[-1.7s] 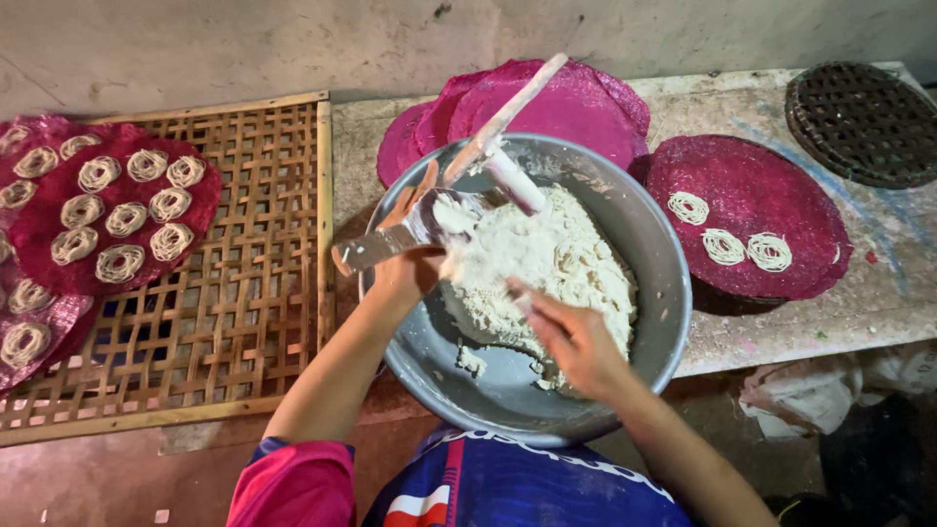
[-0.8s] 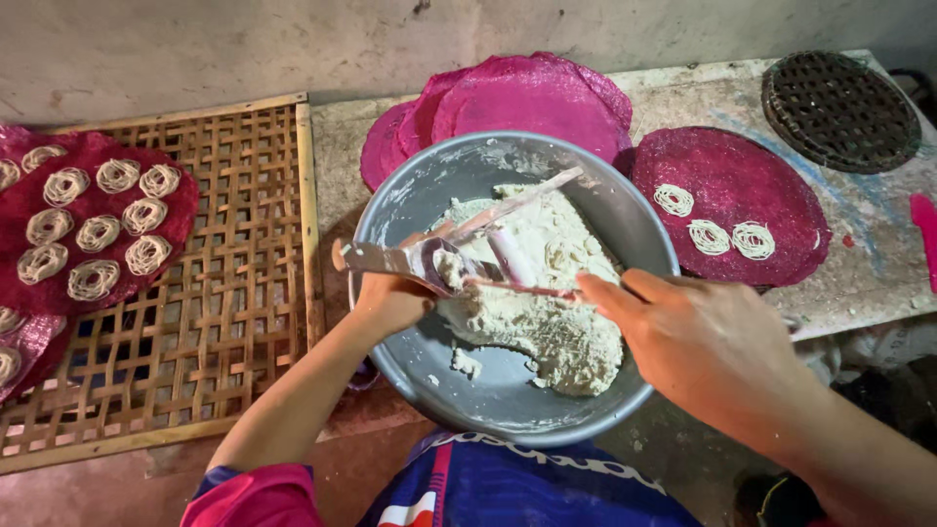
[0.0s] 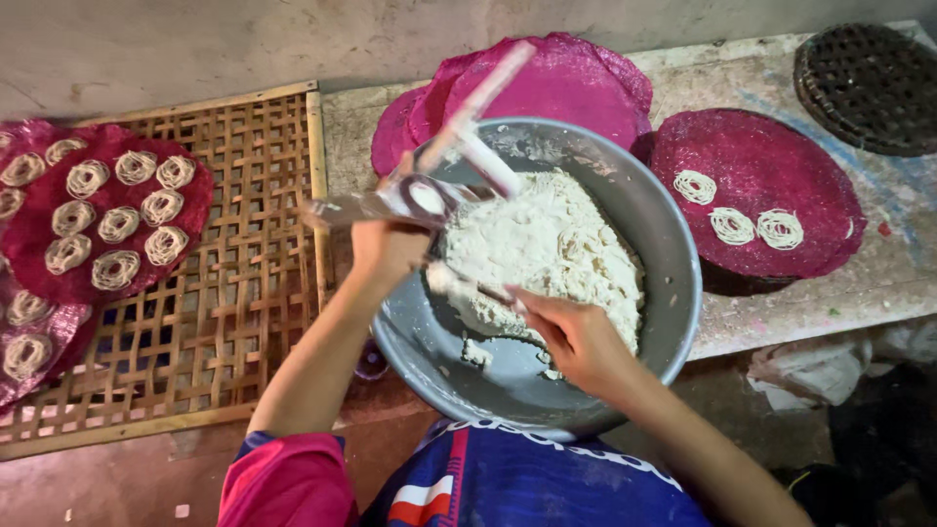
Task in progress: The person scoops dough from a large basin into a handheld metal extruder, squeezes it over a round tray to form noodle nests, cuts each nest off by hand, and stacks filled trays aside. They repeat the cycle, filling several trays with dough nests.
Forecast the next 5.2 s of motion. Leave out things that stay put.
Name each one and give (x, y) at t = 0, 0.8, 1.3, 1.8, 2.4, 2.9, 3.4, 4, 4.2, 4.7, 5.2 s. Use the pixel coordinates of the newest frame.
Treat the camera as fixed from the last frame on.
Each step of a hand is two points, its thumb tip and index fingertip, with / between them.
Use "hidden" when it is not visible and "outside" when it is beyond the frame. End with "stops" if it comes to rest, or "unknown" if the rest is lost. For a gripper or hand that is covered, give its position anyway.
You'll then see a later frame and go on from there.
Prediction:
metal extruder barrel with handles: (417, 201) (678, 298) (794, 319) (845, 238) (912, 187) (852, 171) (791, 231) (770, 192) (752, 196) (755, 194) (723, 187)
extruder plunger with white piston: (461, 132) (904, 254) outside outside outside outside (844, 193) (808, 154) (780, 166) (783, 162) (758, 157)
dough-covered knife: (483, 290) (530, 330) (558, 354) stops
dark red round mesh liner: (757, 193) (757, 193) (757, 193) (757, 193) (721, 214) (726, 211) (831, 157) stops
left hand: (428, 208)/(409, 171) (720, 336)/(718, 299) (840, 339)/(828, 318) (722, 223)/(711, 184) (617, 226)/(598, 196) (697, 292)/(655, 265) (713, 161)/(705, 136) (700, 139)/(709, 121) (660, 141)/(679, 135) (654, 136)/(680, 134) (643, 165)/(655, 164)
right hand: (535, 328)/(521, 298) outside/(867, 174) outside (934, 342)/(845, 284) outside/(904, 207) outside/(853, 190) (898, 211)/(814, 252) (852, 168)/(822, 224) (825, 178)/(812, 231) (825, 172)/(825, 223) (811, 165)/(796, 200)

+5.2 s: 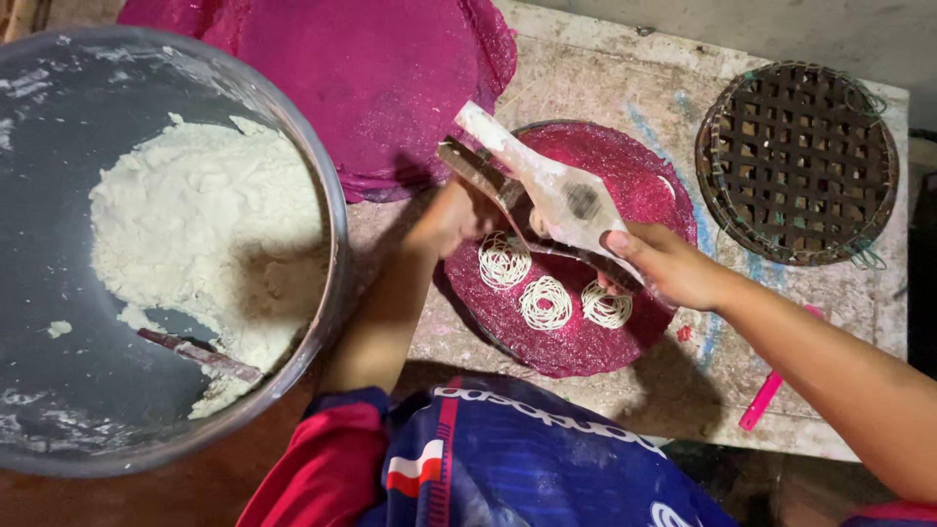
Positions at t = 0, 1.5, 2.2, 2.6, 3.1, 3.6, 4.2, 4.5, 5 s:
metal extruder barrel with handles: (524, 222) (584, 239) (605, 199) (546, 231) (528, 189) (532, 162) (534, 144) (558, 179) (570, 155)
extruder plunger with white piston: (575, 202) (632, 224) (655, 198) (593, 202) (558, 158) (561, 136) (572, 132) (591, 156) (600, 129)
left hand: (468, 158)/(498, 162) (508, 111)/(537, 133) (552, 188)/(549, 180) (442, 109)/(498, 108) (413, 88)/(444, 111) (422, 73)/(453, 91) (476, 139)/(485, 137) (459, 70)/(508, 73) (477, 43)/(501, 70)
right hand: (613, 238)/(600, 268) (665, 255)/(657, 298) (686, 233)/(671, 254) (634, 224)/(620, 278) (587, 179)/(607, 219) (596, 162)/(621, 196) (608, 160)/(601, 179) (639, 174)/(624, 222) (635, 143)/(639, 178)

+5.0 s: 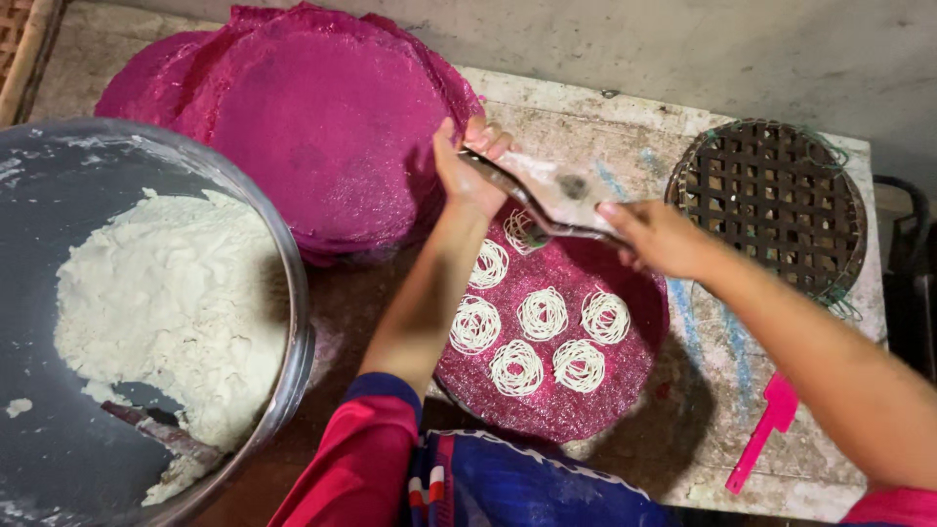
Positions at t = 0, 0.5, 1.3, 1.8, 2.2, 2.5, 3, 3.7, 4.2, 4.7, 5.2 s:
metal extruder barrel with handles: (539, 215) (553, 201) (571, 156) (435, 516) (39, 421) (168, 373) (16, 395) outside outside (38, 406) (111, 374)
extruder plunger with white piston: (567, 190) (577, 174) (610, 145) outside (307, 503) (136, 348) outside outside outside (23, 303) (166, 308)
dough-covered knife: (164, 435) (164, 435) (164, 435) (164, 435) hidden hidden hidden (165, 388) (231, 420) (169, 457) (42, 438)
left hand: (446, 112)/(469, 137) (457, 103)/(478, 125) (525, 211)/(516, 156) outside/(474, 506) (132, 470)/(162, 435) (189, 407)/(209, 393) (75, 382)/outside (35, 391)/outside (32, 392)/outside (86, 397)/outside (153, 393)/(145, 326)
right hand: (600, 205)/(609, 235) (611, 192)/(621, 215) (626, 196)/(625, 201) outside/(546, 471) (376, 456)/(364, 419) (184, 316)/(94, 321) (81, 389)/(60, 372) (244, 377)/(248, 369) (311, 401)/(287, 392) (268, 436)/(256, 410) (170, 401)/(161, 385)

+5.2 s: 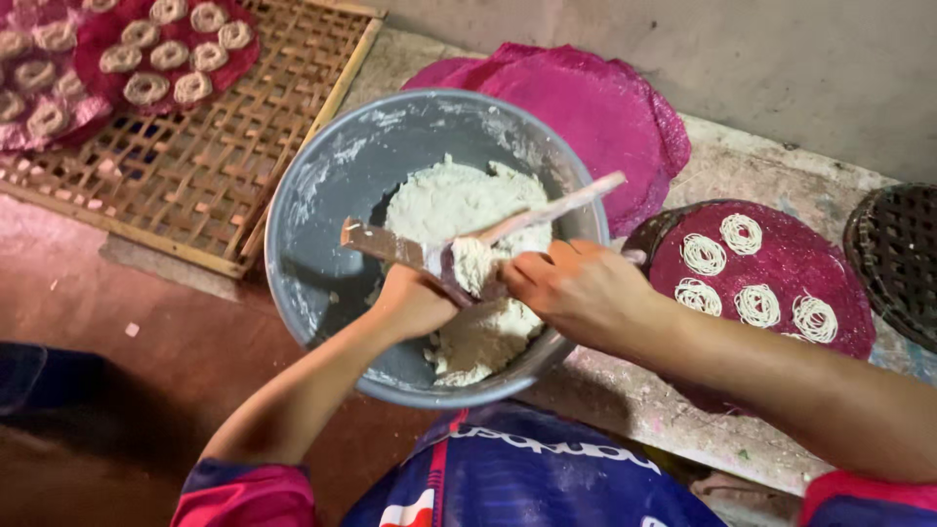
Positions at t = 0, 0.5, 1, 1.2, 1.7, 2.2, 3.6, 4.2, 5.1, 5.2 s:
metal extruder barrel with handles: (457, 269) (458, 249) (459, 217) (471, 213) (435, 190) (561, 291) (897, 284) (856, 239) (830, 237) (833, 234)
extruder plunger with white piston: (515, 224) (521, 215) (511, 163) (523, 144) (473, 114) (627, 193) (888, 281) (841, 242) stops
dough-covered knife: (493, 275) (515, 274) (557, 250) (506, 183) (493, 241) hidden (454, 333) stops
left hand: (492, 287)/(483, 239) (487, 274)/(486, 221) (483, 240)/(473, 174) (475, 221)/(471, 158) (440, 201)/(401, 110) (518, 297)/(547, 279) (769, 175)/(801, 192) (728, 163)/(746, 176) (730, 217)/(738, 237) (731, 228)/(740, 215)
right hand: (541, 283)/(530, 271) (578, 286)/(568, 274) (612, 284)/(600, 256) (540, 266)/(541, 215) (516, 278)/(512, 246) (714, 280)/(679, 195) (920, 310)/(873, 355) (871, 268)/(864, 311) (868, 270)/(849, 300) (868, 271)/(848, 298)

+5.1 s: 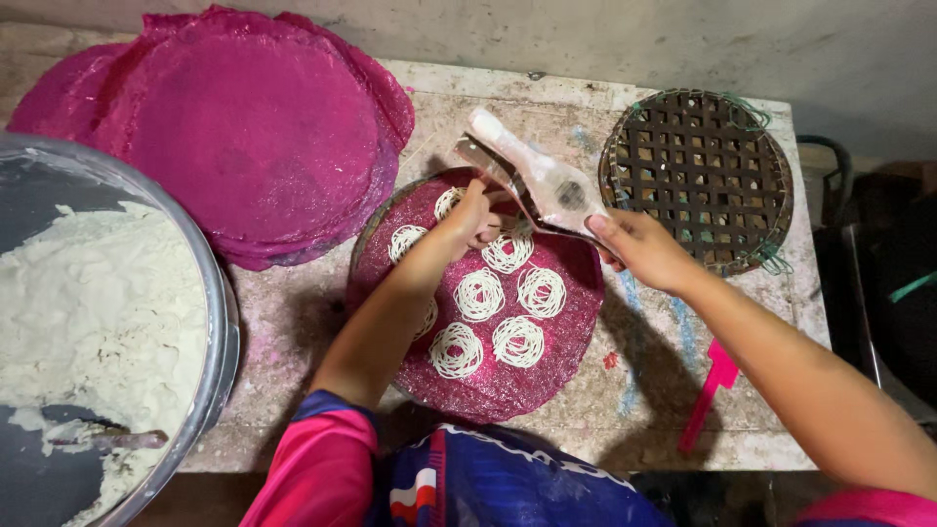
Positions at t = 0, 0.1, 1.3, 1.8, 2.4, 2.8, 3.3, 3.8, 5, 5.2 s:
metal extruder barrel with handles: (527, 205) (535, 197) (679, 372) (679, 372) (679, 372) (679, 372) (679, 372) (669, 369) (670, 341) (640, 346)
extruder plunger with white piston: (564, 193) (573, 188) hidden (624, 372) (624, 372) (624, 372) (624, 372) (630, 368) (703, 349) (686, 348)
dark red round mesh liner: (480, 296) (480, 296) (481, 288) (492, 282) (479, 282) (563, 263) (699, 192) stops
pink round mesh liner: (252, 139) (252, 139) (252, 139) (252, 139) (252, 139) (252, 139) (252, 139) (259, 137) (478, 260) (474, 273)
left hand: (486, 175)/(512, 190) (484, 190)/(502, 168) (358, 290)/(350, 273) (381, 260)/(373, 240) (388, 243)/(374, 229) (478, 195)/(481, 190) (591, 126)/(573, 89) (332, 217)/(305, 165) (517, 338)/(534, 317) (521, 376)/(526, 338)
right hand: (598, 218)/(600, 247) (603, 216)/(602, 243) (585, 254)/(599, 245) (590, 250)/(602, 247) (583, 254)/(595, 255) (690, 229)/(691, 226) (840, 178)/(874, 162) (630, 412)/(673, 373) (673, 395)/(683, 380) (663, 397)/(658, 374)

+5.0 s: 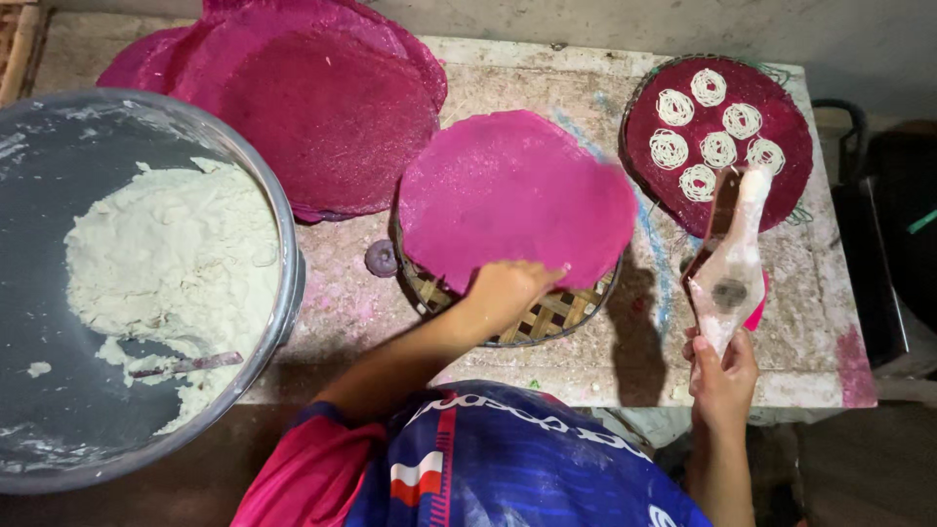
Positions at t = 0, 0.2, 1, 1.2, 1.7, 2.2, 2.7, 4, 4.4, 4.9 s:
metal extruder barrel with handles: (697, 266) (670, 265) (460, 283) (475, 270) (480, 248) (509, 227) (430, 230) (459, 186) (392, 378) (259, 392)
extruder plunger with white piston: (728, 285) (712, 279) (505, 261) (522, 246) (525, 232) (550, 216) (469, 210) (489, 166) (483, 340) (505, 418)
pink round mesh liner: (515, 201) (510, 218) stops
left hand: (549, 286)/(564, 266) (552, 324)/(556, 289) (389, 186)/(418, 210) (399, 175)/(426, 201) (409, 174)/(444, 186) (469, 231)/(471, 207) (344, 152)/(383, 173) (409, 179)/(416, 181) (492, 350)/(501, 311) (317, 402)/(335, 370)
right hand: (699, 338)/(708, 324) (691, 333)/(685, 316) (541, 276)/(560, 310) (547, 266)/(569, 293) (556, 252)/(575, 277) (576, 241)/(582, 267) (504, 224)/(517, 241) (516, 192)/(527, 203) (546, 361)/(541, 289) (561, 381)/(560, 336)

